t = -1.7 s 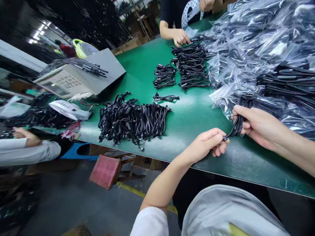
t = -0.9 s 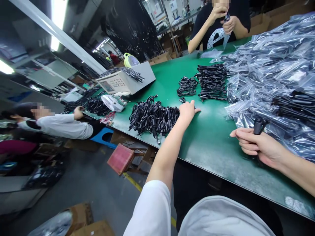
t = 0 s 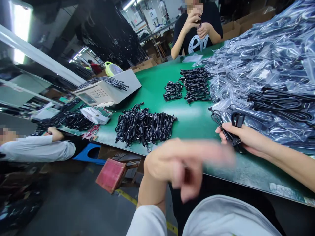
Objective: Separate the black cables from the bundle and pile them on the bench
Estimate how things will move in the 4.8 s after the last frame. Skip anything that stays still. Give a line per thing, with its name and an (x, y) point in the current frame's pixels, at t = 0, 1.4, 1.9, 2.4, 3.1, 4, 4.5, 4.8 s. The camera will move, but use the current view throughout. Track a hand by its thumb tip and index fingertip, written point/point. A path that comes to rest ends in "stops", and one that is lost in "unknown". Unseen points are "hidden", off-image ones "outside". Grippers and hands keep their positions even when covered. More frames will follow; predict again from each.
bunch of coiled black cables: (238, 128) (230, 143) (229, 144) (230, 152) (238, 140) (245, 125) (247, 121) (248, 122)
coiled black cable: (224, 128) (214, 144) (213, 146) (212, 155) (204, 151) (229, 126) stops
right hand: (220, 124)/(217, 134) (215, 147)/(213, 152) (213, 148)/(211, 153) (212, 153)/(212, 161) (221, 137)/(221, 146) (226, 119)/(239, 130) (229, 116)/(241, 122) (229, 117)/(240, 123)

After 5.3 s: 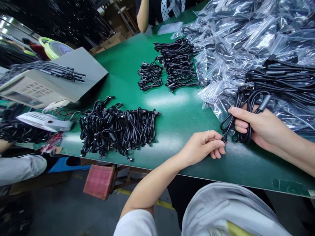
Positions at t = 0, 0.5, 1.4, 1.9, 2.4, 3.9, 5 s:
bunch of coiled black cables: (253, 113) (238, 136) (233, 136) (234, 141) (239, 132) (235, 139) (233, 140)
coiled black cable: (232, 119) (223, 136) (219, 131) (220, 138) hidden hidden hidden
coiled black cable: hidden hidden hidden hidden hidden (152, 108) (209, 134)
coiled black cable: hidden hidden hidden hidden hidden (164, 114) (194, 114)
left hand: (232, 142)/(224, 146) (214, 130)/(207, 118) (214, 134)/(210, 115) (209, 131)/(202, 120) (166, 120)/(164, 113) (152, 119)/(151, 112) (217, 127)/(214, 123)
right hand: (226, 108)/(235, 114) (218, 139)/(218, 148) (215, 139)/(222, 151) (219, 134)/(213, 144) (219, 140)/(222, 137) (215, 139)/(213, 138) (213, 148)/(214, 137)

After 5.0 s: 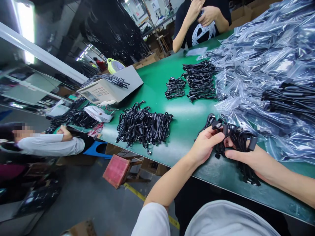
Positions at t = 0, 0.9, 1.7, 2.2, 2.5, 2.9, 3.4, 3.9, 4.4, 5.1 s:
bunch of coiled black cables: (243, 149) (243, 150) (247, 149) (250, 137) (275, 120) (269, 126) (264, 127) (262, 128) stops
coiled black cable: (220, 139) (217, 144) (223, 140) (228, 148) (245, 133) (246, 138) stops
coiled black cable: (209, 122) (205, 128) stops
left hand: (227, 133)/(226, 131) (217, 135)/(214, 133) (218, 135)/(212, 125) (228, 142)/(222, 128) (241, 158)/(232, 145) (236, 148)/(234, 153) (234, 146)/(234, 155) (233, 145)/(233, 155) (235, 147)/(234, 155) (235, 147)/(233, 156)
right hand: (223, 153)/(225, 145) (224, 155)/(228, 151) (227, 153)/(232, 149) (229, 143)/(232, 139) (252, 117)/(255, 114) (249, 119)/(256, 122) (248, 119)/(252, 123) (245, 121)/(249, 123) stops

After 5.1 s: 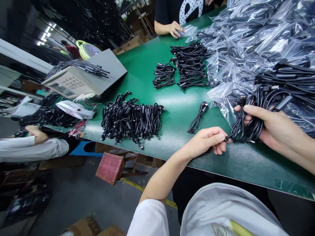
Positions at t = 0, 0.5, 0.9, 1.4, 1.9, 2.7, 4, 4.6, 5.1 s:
bunch of coiled black cables: (257, 115) (249, 121) (245, 126) (236, 131) (235, 137) (235, 133) (229, 131) (229, 135) (236, 128)
coiled black cable: (198, 117) (201, 109) (209, 115) (221, 127) (222, 132) (222, 132) hidden hidden hidden
left hand: (229, 135)/(227, 143) (213, 120)/(206, 113) (216, 123)/(210, 116) (227, 132)/(214, 124) (223, 128)/(215, 125) (221, 127)/(213, 118) (221, 126)/(214, 122) (220, 126)/(214, 122) (214, 120)/(210, 114)
right hand: (241, 106)/(241, 108) (233, 117)/(232, 121) (227, 129)/(221, 124) (219, 140)/(218, 128) (220, 146)/(221, 141) (220, 142)/(222, 133) (217, 138)/(220, 130) (216, 141)/(227, 140) (221, 128)/(231, 133)

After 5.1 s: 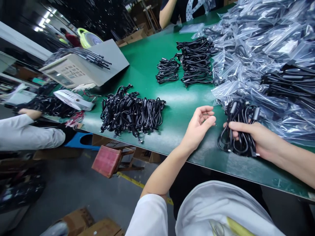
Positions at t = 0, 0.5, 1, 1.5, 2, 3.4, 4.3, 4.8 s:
bunch of coiled black cables: (240, 127) (253, 114) (251, 116) (251, 117) (248, 119) (184, 46) hidden hidden
large pile of black cables: (132, 113) (132, 113) (132, 113) (132, 113) (132, 113) (132, 113) (132, 113) (139, 111)
left hand: (219, 117)/(214, 111) (240, 143)/(230, 129) (240, 147)/(231, 129) (240, 148)/(232, 130) (236, 148)/(229, 132) (186, 135)/(189, 124) (100, 119)/(87, 112) (111, 103)/(112, 106)
right hand: (224, 125)/(234, 131) (234, 115)/(245, 122) (232, 119)/(243, 118) (232, 119)/(241, 118) (230, 122)/(237, 122) (183, 61)/(188, 55) (167, 76)/(164, 66) (155, 109)/(165, 99)

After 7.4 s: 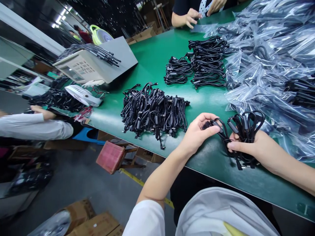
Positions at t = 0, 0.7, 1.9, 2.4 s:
left hand: (224, 127)/(217, 120) (226, 127)/(219, 112) (228, 129)/(217, 117) (225, 125)/(218, 114)
right hand: (224, 145)/(232, 144) (230, 138)/(236, 137) (233, 138)/(236, 140) (229, 140)/(224, 136)

